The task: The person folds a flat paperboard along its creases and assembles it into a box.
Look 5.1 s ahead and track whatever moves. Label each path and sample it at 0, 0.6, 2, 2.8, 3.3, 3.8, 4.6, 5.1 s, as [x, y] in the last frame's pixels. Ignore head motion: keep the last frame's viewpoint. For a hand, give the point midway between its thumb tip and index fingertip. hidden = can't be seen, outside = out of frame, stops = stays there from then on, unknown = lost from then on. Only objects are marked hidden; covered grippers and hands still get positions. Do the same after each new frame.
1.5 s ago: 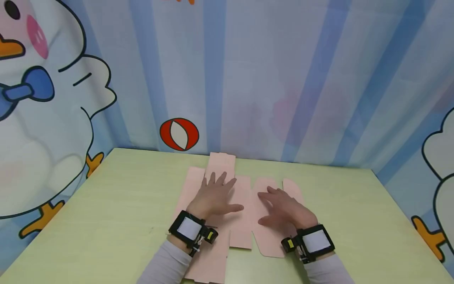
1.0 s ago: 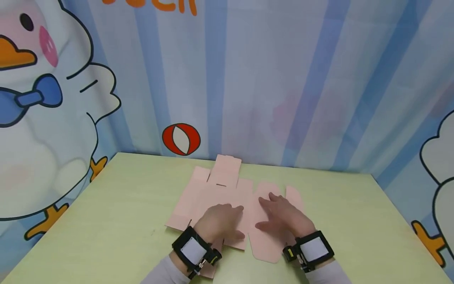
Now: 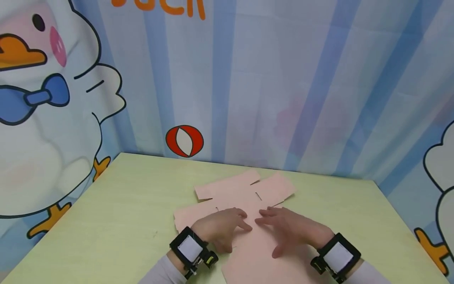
pink paperboard box blank: [251, 224] [255, 223] [256, 212] [257, 212] [258, 210] [257, 209] [255, 206] [254, 204]
left hand: [239, 233] [250, 231] unknown
right hand: [261, 229] [258, 223] [280, 189] [280, 182] [285, 179] [289, 172] [289, 176] [289, 177]

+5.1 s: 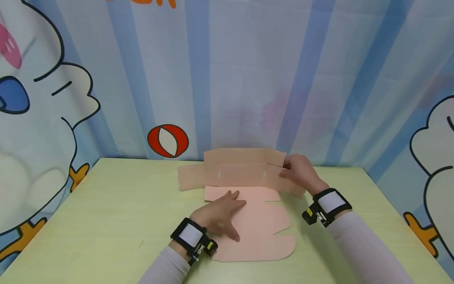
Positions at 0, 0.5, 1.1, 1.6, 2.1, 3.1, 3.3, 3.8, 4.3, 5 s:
right hand: [278, 171] [281, 171] [280, 171] [281, 171] [274, 170] [274, 171] [275, 170] [273, 168] [266, 175] [260, 173]

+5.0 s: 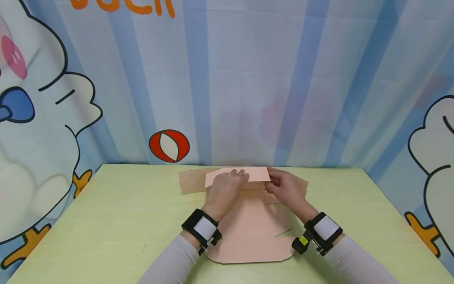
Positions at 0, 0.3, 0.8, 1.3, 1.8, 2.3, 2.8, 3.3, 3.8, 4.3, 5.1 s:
right hand: [260, 176] [260, 175] [259, 174] [259, 174] [260, 175] [264, 178] [276, 195] [276, 192] [274, 193] [273, 186] [264, 183]

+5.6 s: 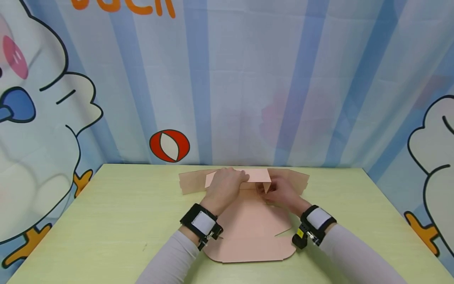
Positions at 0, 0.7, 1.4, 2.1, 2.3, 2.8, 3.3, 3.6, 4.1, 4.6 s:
right hand: [257, 189] [254, 189] [258, 194] [271, 183] [273, 174] [278, 170] [286, 174] [286, 175] [289, 183] [287, 187]

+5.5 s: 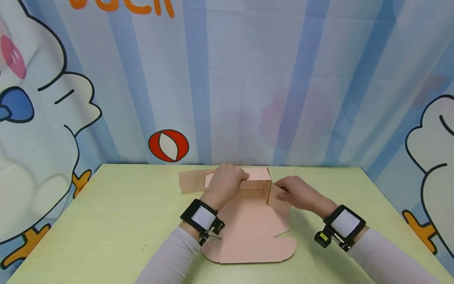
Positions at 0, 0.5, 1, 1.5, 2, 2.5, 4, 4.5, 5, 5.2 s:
pink paperboard box blank: [245, 207] [245, 208] [245, 207] [245, 208] [245, 207] [245, 207] [246, 207] [246, 208] [250, 208] [254, 210]
left hand: [238, 178] [238, 177] [238, 177] [238, 178] [238, 178] [238, 177] [242, 177] [229, 179] [232, 179] [237, 180]
right hand: [277, 191] [268, 199] [265, 195] [258, 182] [258, 175] [261, 174] [252, 175] [251, 174] stops

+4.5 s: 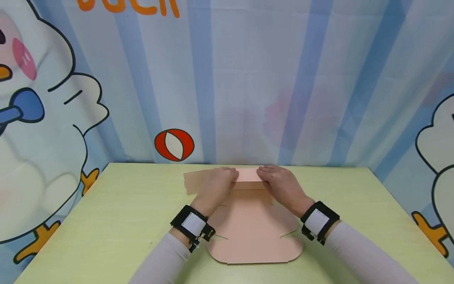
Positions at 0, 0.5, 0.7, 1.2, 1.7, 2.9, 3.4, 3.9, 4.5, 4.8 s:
left hand: [234, 178] [237, 179] [242, 179] [236, 183] [238, 176] [240, 175] [233, 178] [217, 185] [223, 188] [226, 187]

